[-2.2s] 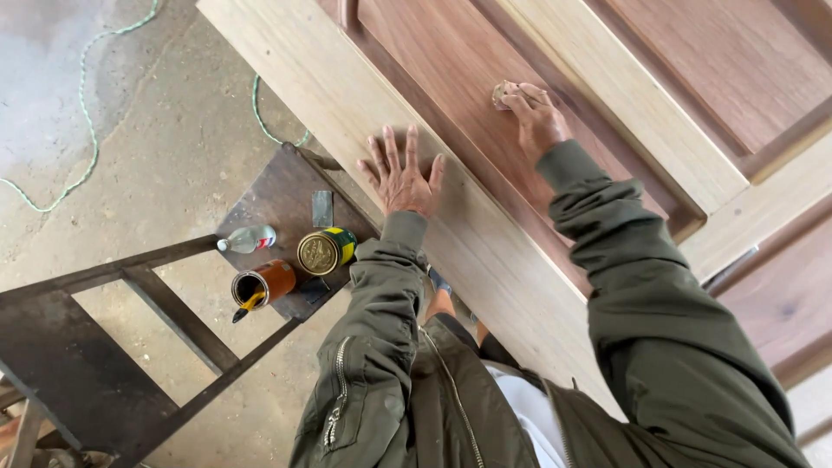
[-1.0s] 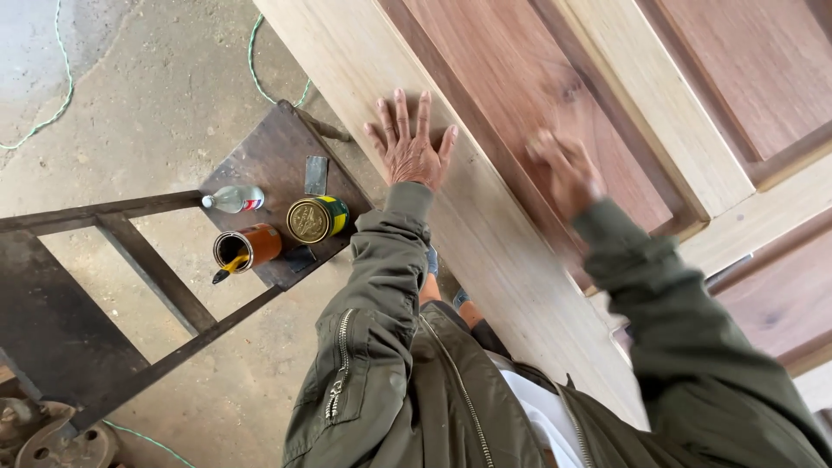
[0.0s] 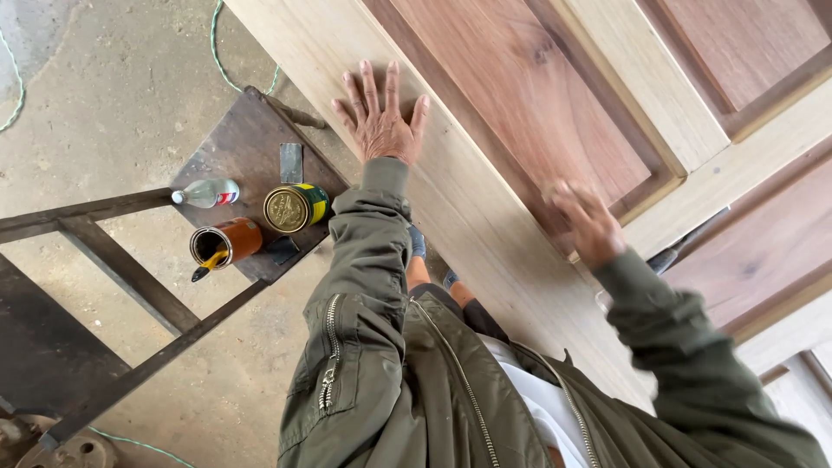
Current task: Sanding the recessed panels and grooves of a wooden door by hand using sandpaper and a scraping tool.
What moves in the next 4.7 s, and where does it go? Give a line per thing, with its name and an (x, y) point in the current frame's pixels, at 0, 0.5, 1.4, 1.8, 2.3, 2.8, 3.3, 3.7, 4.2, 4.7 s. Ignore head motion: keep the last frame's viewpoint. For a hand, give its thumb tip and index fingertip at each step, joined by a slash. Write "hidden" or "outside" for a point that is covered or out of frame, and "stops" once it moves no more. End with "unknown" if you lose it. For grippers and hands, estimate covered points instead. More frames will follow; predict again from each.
small folded sandpaper piece: (553, 192) (491, 142) (570, 200) (504, 113) (466, 50) (549, 194) (542, 184) (438, 46) (491, 92) (501, 65)
left hand: (427, 98)/(392, 61) (425, 98)/(391, 62) (425, 96)/(391, 58) (426, 100)/(392, 61) (428, 101)/(395, 63) (425, 97)/(392, 59) (425, 97)/(392, 61) (425, 99)/(397, 60) outside outside
right hand: (572, 203)/(552, 199) (504, 152)/(492, 152) (587, 213)/(573, 205) (498, 128)/(500, 117) (469, 63)/(459, 50) (551, 207)/(547, 197) (550, 198)/(545, 189) (449, 60)/(436, 46) (477, 113)/(494, 92) (508, 93)/(497, 72)

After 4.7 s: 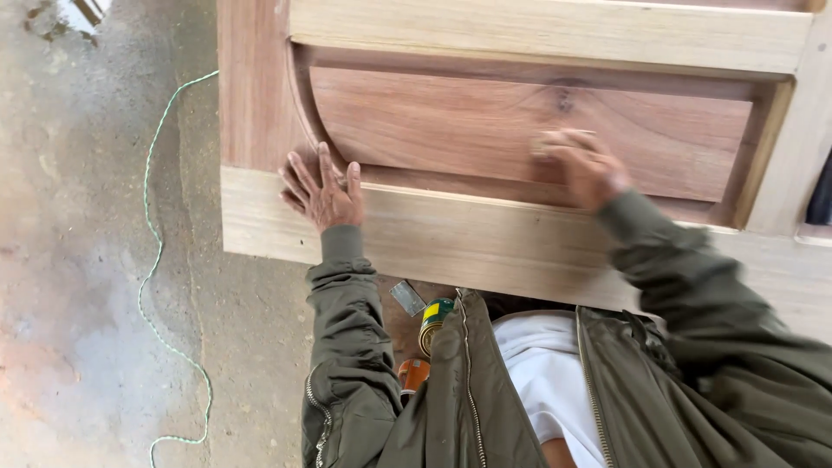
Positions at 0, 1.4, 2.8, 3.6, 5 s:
small folded sandpaper piece: (542, 146) (588, 106) (595, 105) (679, 131) (679, 186)
left hand: (354, 165)/(320, 145) (344, 146)/(315, 130) stops
right hand: (566, 160)/(543, 153) (605, 120)/(592, 110) (610, 121)/(597, 111) (676, 138)/(669, 126) (687, 189)/(672, 179)

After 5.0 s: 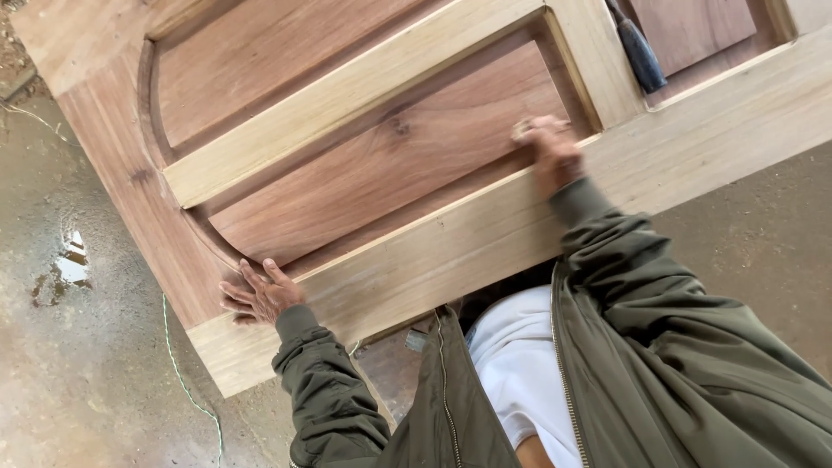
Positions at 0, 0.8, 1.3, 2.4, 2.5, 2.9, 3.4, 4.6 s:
small folded sandpaper piece: (523, 131) (548, 118) (503, 151) (438, 168) (408, 180) (521, 119) (539, 103) (453, 131)
right hand: (531, 129)/(513, 129) (559, 120)/(550, 123) (511, 149)/(504, 151) (442, 171)/(434, 176) (419, 182)/(410, 185) (527, 117)/(517, 130) (558, 108)/(543, 105) (457, 136)/(448, 135)

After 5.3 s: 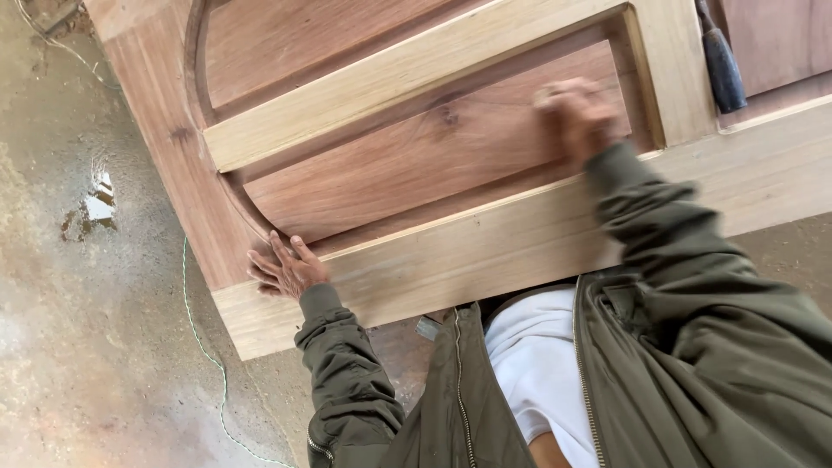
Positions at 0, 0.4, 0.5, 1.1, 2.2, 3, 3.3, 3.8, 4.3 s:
small folded sandpaper piece: (546, 99) (425, 135) (443, 123) (454, 106) (433, 114) (283, 178) (343, 148) (499, 86) (591, 51)
right hand: (566, 103)/(542, 102) (444, 135)/(430, 135) (453, 130)/(436, 131) (468, 110)/(454, 117) (447, 108)/(436, 113) (301, 178)/(276, 183) (340, 140)/(345, 150) (510, 87)/(518, 71) (608, 54)/(587, 46)

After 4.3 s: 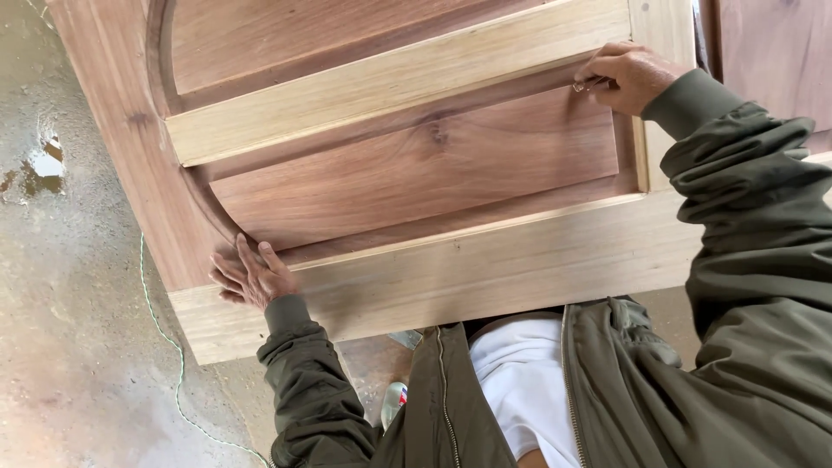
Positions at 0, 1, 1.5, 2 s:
small folded sandpaper piece: (581, 86) (208, 181) (470, 107) (620, 156)
right hand: (597, 91)/(577, 80) (230, 171)/(222, 179) (471, 109)/(474, 103) (617, 170)/(622, 169)

